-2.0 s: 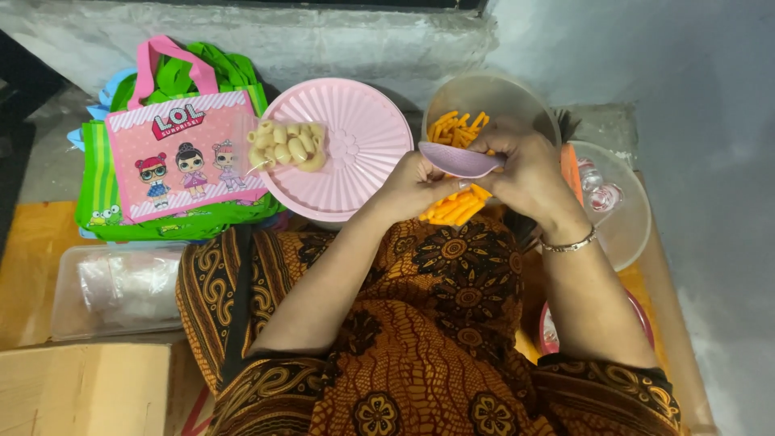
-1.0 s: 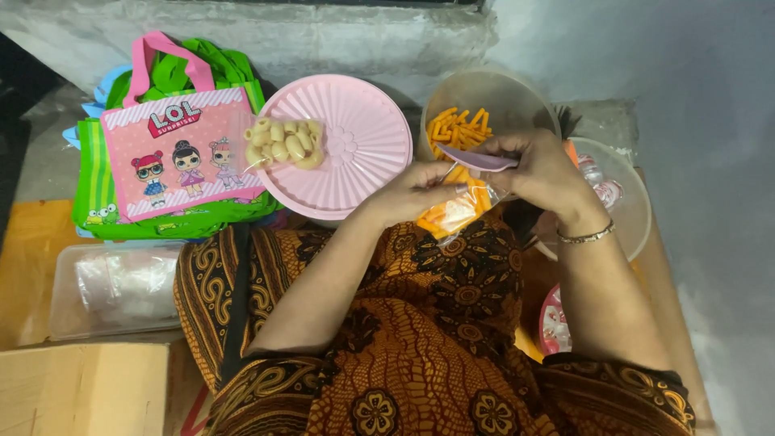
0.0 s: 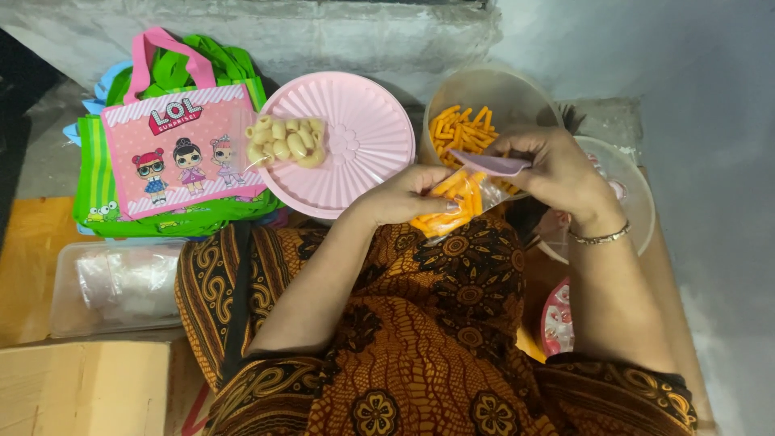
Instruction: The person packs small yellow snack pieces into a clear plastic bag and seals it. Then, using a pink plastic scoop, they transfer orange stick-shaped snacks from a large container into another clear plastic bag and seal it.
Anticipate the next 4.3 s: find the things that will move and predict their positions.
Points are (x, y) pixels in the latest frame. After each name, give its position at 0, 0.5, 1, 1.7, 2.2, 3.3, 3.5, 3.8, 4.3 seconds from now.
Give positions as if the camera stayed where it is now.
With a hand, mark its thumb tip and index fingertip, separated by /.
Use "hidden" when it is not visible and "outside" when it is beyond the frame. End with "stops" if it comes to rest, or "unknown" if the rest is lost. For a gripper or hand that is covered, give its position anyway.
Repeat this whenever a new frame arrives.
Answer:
clear plastic bag of orange snack sticks: (454, 205) (449, 212) (450, 211) (451, 195) (454, 193) (448, 208) (447, 204) (447, 198) (429, 198)
pink plastic scoop: (501, 166) (473, 171) (474, 167) (478, 150) (485, 153) (480, 183) (484, 175) (491, 170) (570, 190)
left hand: (453, 205)/(468, 193) (451, 203)/(470, 182) (459, 180)/(473, 174) (454, 203)/(462, 175) (455, 192)/(464, 174) (455, 182)/(470, 175) (451, 178)/(453, 188) (457, 179)/(462, 165) (431, 168)/(433, 158)
right hand: (487, 175)/(483, 164) (474, 187)/(467, 169) (472, 182)/(464, 167) (466, 159)/(464, 155) (466, 167)/(471, 163) (470, 193)/(465, 184) (473, 191)/(473, 179) (469, 175)/(477, 164) (549, 187)/(571, 173)

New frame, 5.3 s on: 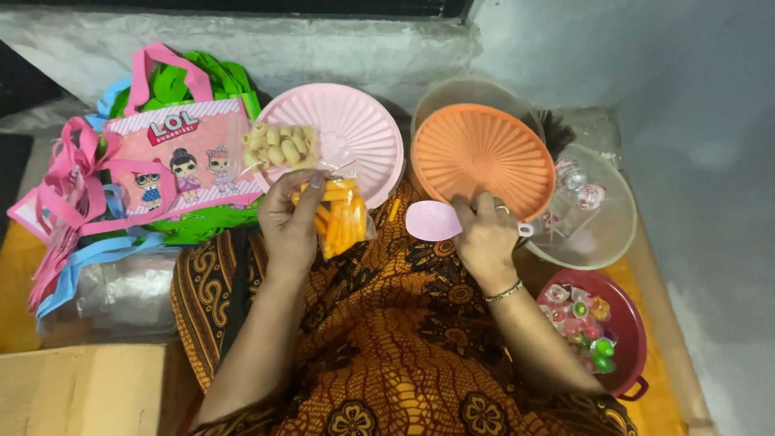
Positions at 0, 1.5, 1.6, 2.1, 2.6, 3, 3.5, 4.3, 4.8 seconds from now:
clear plastic bag of orange snack sticks: (341, 213) (363, 194) (360, 183) (332, 150) (334, 165) (337, 170) (335, 171) (337, 172) (340, 168)
pink plastic scoop: (455, 223) (489, 144) stops
round orange ribbed lid: (483, 163) (478, 132) stops
left hand: (320, 180)/(320, 175) (365, 175)/(370, 162) (363, 169)/(368, 158) (330, 139)/(333, 123) (335, 143)/(338, 133) (329, 150)/(322, 135) (328, 148)/(326, 135) (339, 156)/(335, 144) (336, 152)/(337, 142)
right hand: (465, 212)/(456, 201) (416, 165)/(412, 143) (385, 177)/(385, 134) (341, 127)/(342, 123) (344, 148)/(349, 140) (351, 145)/(354, 144) (346, 151)/(346, 146) stops

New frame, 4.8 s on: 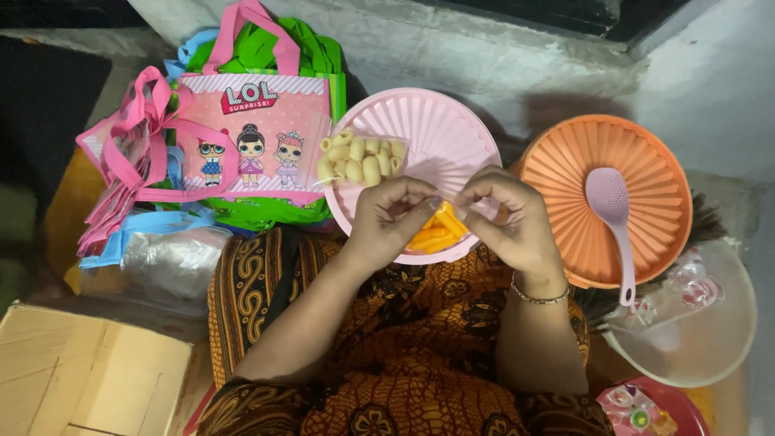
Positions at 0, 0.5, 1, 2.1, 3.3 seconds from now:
left hand: (437, 204)/(443, 193) (447, 209)/(449, 200) (434, 211)/(434, 203) (446, 213)/(446, 214) (426, 193)/(423, 198)
right hand: (452, 211)/(456, 205) (452, 213)/(458, 209) (456, 213)/(458, 216) (452, 212)/(454, 215) (477, 194)/(480, 202)

